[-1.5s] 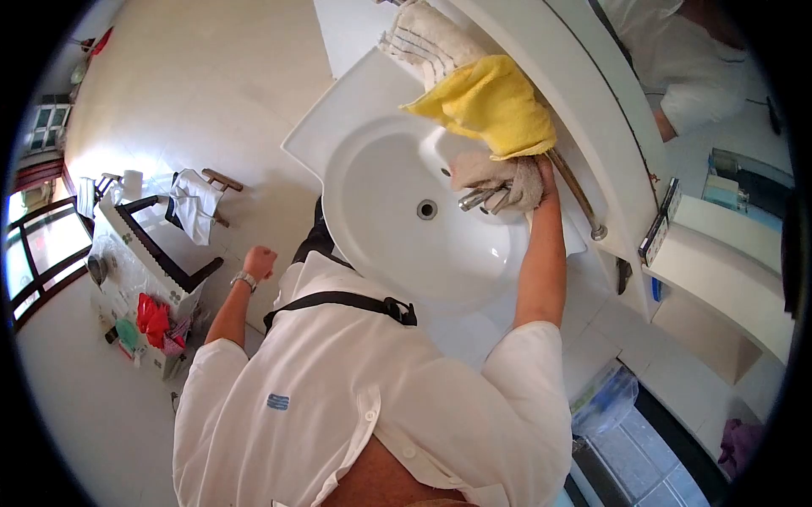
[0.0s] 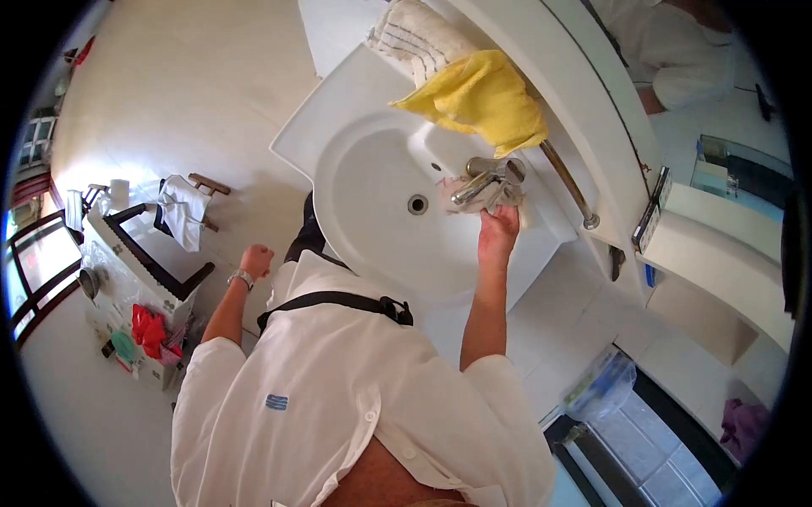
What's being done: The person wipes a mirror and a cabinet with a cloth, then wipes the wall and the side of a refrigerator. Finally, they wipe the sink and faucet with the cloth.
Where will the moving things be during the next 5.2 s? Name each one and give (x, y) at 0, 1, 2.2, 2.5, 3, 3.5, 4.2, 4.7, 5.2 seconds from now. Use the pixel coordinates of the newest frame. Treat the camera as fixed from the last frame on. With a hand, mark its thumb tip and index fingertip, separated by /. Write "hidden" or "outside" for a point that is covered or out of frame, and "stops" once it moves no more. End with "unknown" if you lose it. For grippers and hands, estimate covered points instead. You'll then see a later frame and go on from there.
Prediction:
beige cleaning cloth: (482, 194) (471, 196) (447, 210) (474, 194) (482, 158) (482, 158) (491, 136) (483, 183) (488, 164)
left hand: (270, 249)/(269, 258) (270, 243)/(268, 253) (272, 240)/(269, 249) (265, 238)/(263, 248) (261, 238)/(258, 248) (335, 194)/(316, 196) (486, 140)/(482, 147) (495, 186)/(484, 175) (508, 190)/(507, 158)
right hand: (499, 211)/(506, 187) (512, 201)/(517, 186) (469, 209)/(477, 202) (512, 203)/(530, 195) (487, 176)/(498, 168) (500, 178)/(506, 172) (506, 267)/(511, 259) (458, 317)/(463, 310) (425, 329)/(426, 325)

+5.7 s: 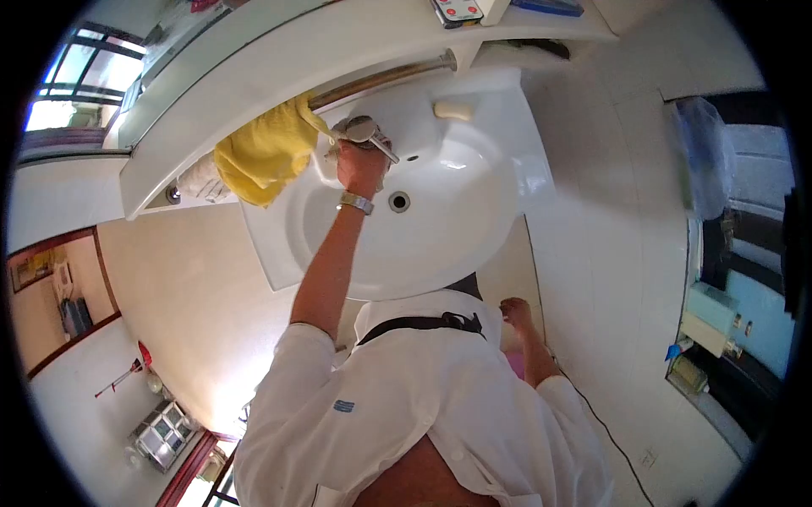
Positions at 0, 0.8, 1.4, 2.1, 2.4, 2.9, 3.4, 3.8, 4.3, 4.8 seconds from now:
beige cleaning cloth: (345, 143) (390, 169) (396, 176) (400, 183) (385, 175) (388, 184) (427, 210) (457, 203) (437, 194) (393, 158)
left hand: (388, 140)/(368, 126) (373, 148)/(363, 156) (376, 150)/(376, 152) (373, 150)/(373, 149) (371, 156)/(361, 164) (354, 162)/(369, 152) (418, 196)/(422, 193) (474, 229)/(459, 235) (449, 252)/(430, 237) (370, 349)/(366, 352)
right hand: (504, 300)/(500, 300) (533, 262)/(530, 265) (531, 266)/(527, 268) (530, 262)/(526, 264) (525, 264)/(523, 266) (531, 266)/(527, 268) (528, 248)/(523, 251) (458, 224)/(449, 212) (445, 194)/(440, 172) (385, 149)/(388, 138)

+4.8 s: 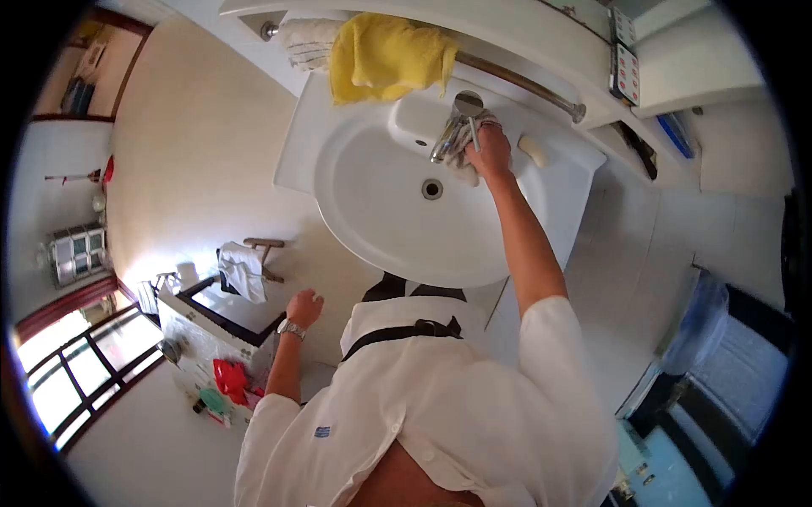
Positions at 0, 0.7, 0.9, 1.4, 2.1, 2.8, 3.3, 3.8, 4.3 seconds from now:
beige cleaning cloth: (467, 150) (473, 153) (478, 140) (478, 140) (473, 139) (539, 227) (517, 192) (431, 168) (460, 181)
left hand: (321, 295)/(315, 295) (343, 312)/(345, 318) (342, 308)/(345, 315) (338, 316)/(341, 321) (341, 300)/(341, 310) (328, 298)/(329, 304) (331, 300)/(332, 309) (328, 335)/(332, 341) (331, 317)/(335, 324)
right hand: (467, 137)/(476, 131) (481, 125)/(481, 123) (485, 110)/(484, 106) (478, 116)/(479, 111) (492, 112)/(484, 108) (569, 213)/(563, 201) (495, 186)/(495, 193) (438, 159)/(440, 162) (481, 169)/(482, 171)

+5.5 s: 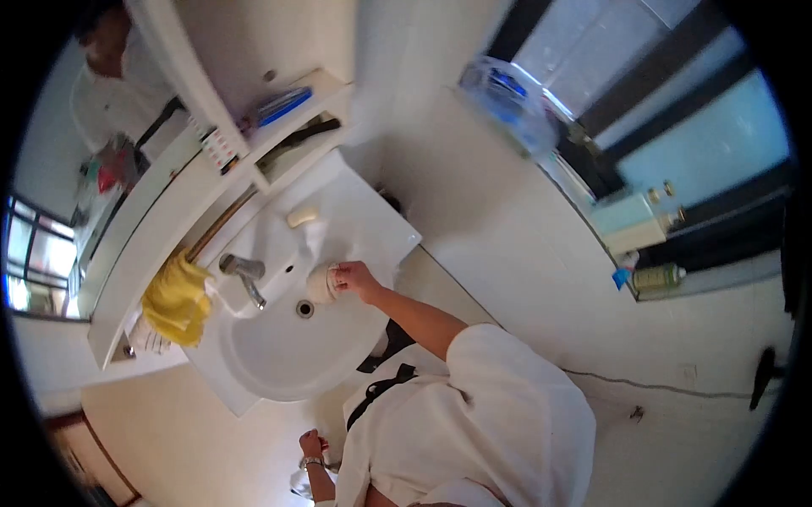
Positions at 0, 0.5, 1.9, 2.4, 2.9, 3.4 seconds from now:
beige cleaning cloth: (324, 283) (357, 279) (380, 233) (365, 216) (379, 102) (367, 11)
left hand: (315, 427)/(319, 430) (324, 406)/(327, 411) (317, 387)/(321, 393) (326, 357)/(330, 362) (330, 357)/(335, 363) (335, 366)/(332, 360)
right hand: (333, 270)/(332, 272) (361, 270)/(362, 269) (378, 242)/(389, 224) (363, 215)/(363, 197) (391, 82)/(381, 79) (369, 14)/(361, 9)

